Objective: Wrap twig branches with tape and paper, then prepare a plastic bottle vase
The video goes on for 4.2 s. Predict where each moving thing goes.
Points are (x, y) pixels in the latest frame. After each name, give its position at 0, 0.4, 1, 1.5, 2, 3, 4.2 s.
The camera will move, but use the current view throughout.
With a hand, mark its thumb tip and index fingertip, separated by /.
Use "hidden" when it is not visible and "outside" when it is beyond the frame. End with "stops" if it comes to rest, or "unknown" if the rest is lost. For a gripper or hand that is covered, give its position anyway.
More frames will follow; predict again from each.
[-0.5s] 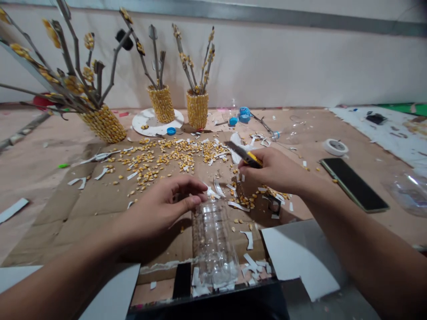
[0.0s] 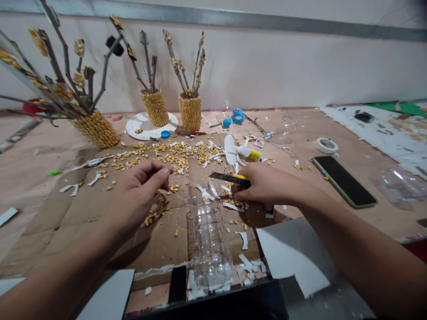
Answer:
yellow and black utility knife: (236, 180) (235, 178) (244, 165) (230, 180) (222, 198) (239, 165) (231, 194)
yellow corn kernel: hidden hidden hidden (200, 190) (200, 198) (200, 205) hidden
left hand: (175, 169)/(172, 177) (171, 169)/(169, 179) (201, 190)/(204, 186) (201, 193)/(200, 196) (203, 196)/(201, 205) (199, 206)/(200, 210) (206, 208)/(207, 202)
right hand: (238, 197)/(242, 197) (239, 191)/(249, 193) (217, 190)/(227, 191) (216, 197)/(221, 188) (210, 215)/(221, 195) (221, 169)/(230, 173) (216, 207)/(222, 214)

